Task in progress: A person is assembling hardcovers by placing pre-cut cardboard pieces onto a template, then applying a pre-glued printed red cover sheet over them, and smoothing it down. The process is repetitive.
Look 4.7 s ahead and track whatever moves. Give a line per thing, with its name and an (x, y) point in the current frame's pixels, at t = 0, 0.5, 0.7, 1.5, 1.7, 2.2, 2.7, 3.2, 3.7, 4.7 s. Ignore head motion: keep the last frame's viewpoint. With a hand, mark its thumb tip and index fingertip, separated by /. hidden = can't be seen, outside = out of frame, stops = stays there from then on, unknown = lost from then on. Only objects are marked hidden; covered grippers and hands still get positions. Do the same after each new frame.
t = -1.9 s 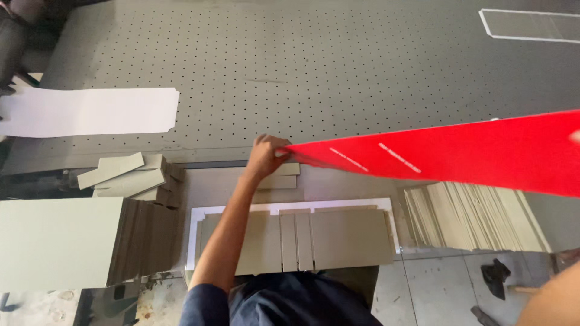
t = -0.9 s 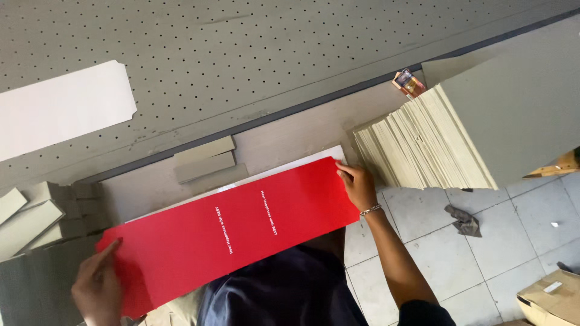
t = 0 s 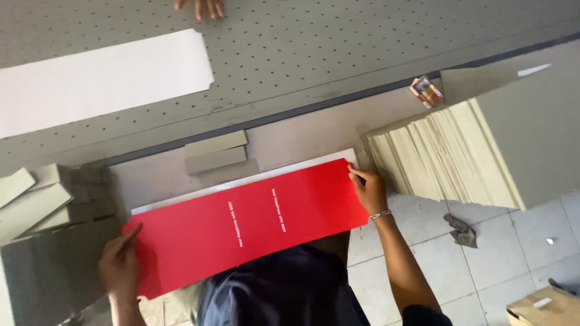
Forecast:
red printed cover sheet: (256, 221) (249, 223) (244, 226) (237, 228) (237, 228) (248, 215) (237, 226) (246, 222) (248, 224) (225, 157)
left hand: (129, 244)/(135, 227) (153, 233)/(157, 217) (153, 231)/(157, 216) (151, 234)/(157, 216) (150, 233)/(154, 216) (153, 232)/(147, 214) (288, 207)/(268, 187) (195, 212)/(169, 193) (188, 212)/(172, 194) (99, 181)/(75, 164)
right hand: (352, 174)/(349, 167) (356, 174)/(354, 169) (358, 174)/(355, 167) (358, 174)/(355, 167) (356, 174)/(354, 167) (210, 238)/(202, 208) (315, 180)/(328, 152) (287, 186)/(304, 161) (315, 177)/(326, 152) (347, 116)/(359, 108)

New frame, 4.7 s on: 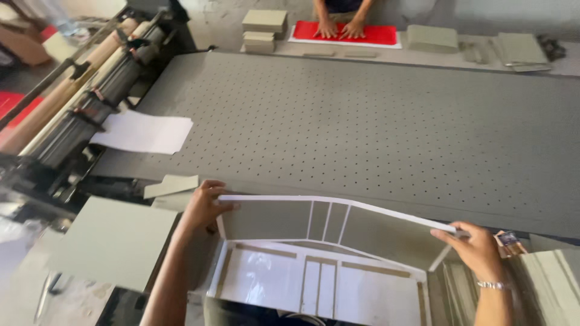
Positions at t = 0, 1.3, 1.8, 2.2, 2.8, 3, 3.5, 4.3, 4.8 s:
red printed cover sheet: (328, 223) (398, 172) stops
large grey cardboard panel: hidden outside (394, 304) (378, 303) stops
large grey cardboard panel: (113, 243) (113, 243) (119, 235) (113, 241) (246, 274) (259, 289) (262, 285) (257, 277) (260, 278)
left hand: (237, 205)/(228, 188) (187, 255)/(189, 260) (143, 301)/(130, 254) (110, 284)/(119, 256) (241, 313)/(255, 300) (259, 325)/(272, 306) (256, 321)/(277, 302) (294, 291)/(292, 269) (297, 289)/(296, 268)
right hand: (434, 231)/(444, 230) outside outside/(364, 314) outside/(347, 310) outside/(347, 309) outside/(347, 307) outside/(346, 308) (335, 293)/(339, 271) (323, 233)/(326, 219)

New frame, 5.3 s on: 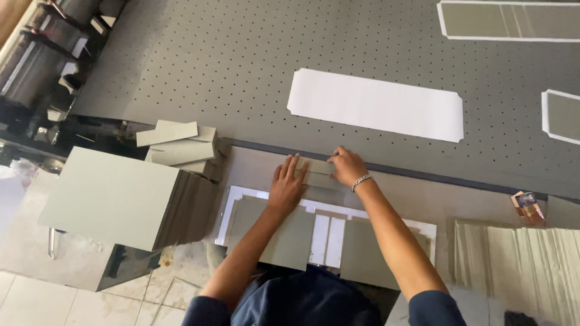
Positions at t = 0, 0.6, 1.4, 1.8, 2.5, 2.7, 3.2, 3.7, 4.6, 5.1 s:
red printed cover sheet: hidden (157, 71) (157, 71) (157, 71) (157, 71) (157, 71) (157, 71) (157, 71) (284, 148) (389, 149)
large grey cardboard panel: (270, 234) (270, 234) (270, 234) (265, 229) (269, 231) (270, 231) (265, 231) (266, 233) (281, 238) (281, 238)
narrow grey cardboard strip: (315, 167) (341, 161) (332, 245) stops
narrow grey cardboard strip: (313, 180) (317, 181) (316, 242) stops
left hand: (304, 188)/(306, 172) (288, 187)/(299, 172) (319, 259)/(324, 237) (320, 257)/(324, 232) (321, 241)/(323, 221) (321, 242)/(323, 223) (314, 235)/(307, 207) (276, 210)/(257, 186) (290, 163)/(281, 140) (246, 174)/(227, 159)
right hand: (332, 176)/(329, 163) (350, 186)/(355, 171) (328, 257)/(334, 242) (326, 258)/(332, 232) (334, 239)/(339, 225) (357, 238)/(370, 221) (384, 244)/(411, 228) (279, 147)/(284, 123) (348, 152)/(339, 157) unknown

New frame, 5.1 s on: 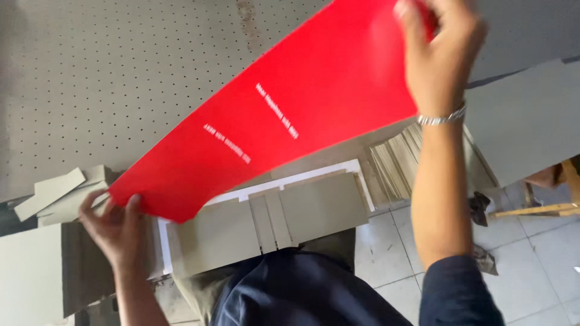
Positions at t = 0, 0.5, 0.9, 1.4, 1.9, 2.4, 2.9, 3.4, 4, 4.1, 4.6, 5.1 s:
red printed cover sheet: (276, 113) (271, 218) (271, 220) (269, 222) (261, 227) (253, 229) (255, 223) (265, 218) (262, 217) (265, 224) (261, 224) (253, 217)
left hand: (136, 197)/(107, 192) (154, 250)/(158, 234) (154, 248)/(157, 232) (159, 244)/(158, 234) (170, 242)/(169, 227) (167, 239)/(172, 222) (176, 240)/(170, 221) (178, 236)/(170, 219) (209, 220)/(183, 207) (211, 219)/(186, 206) (248, 237)/(230, 215) (243, 241)/(250, 226)

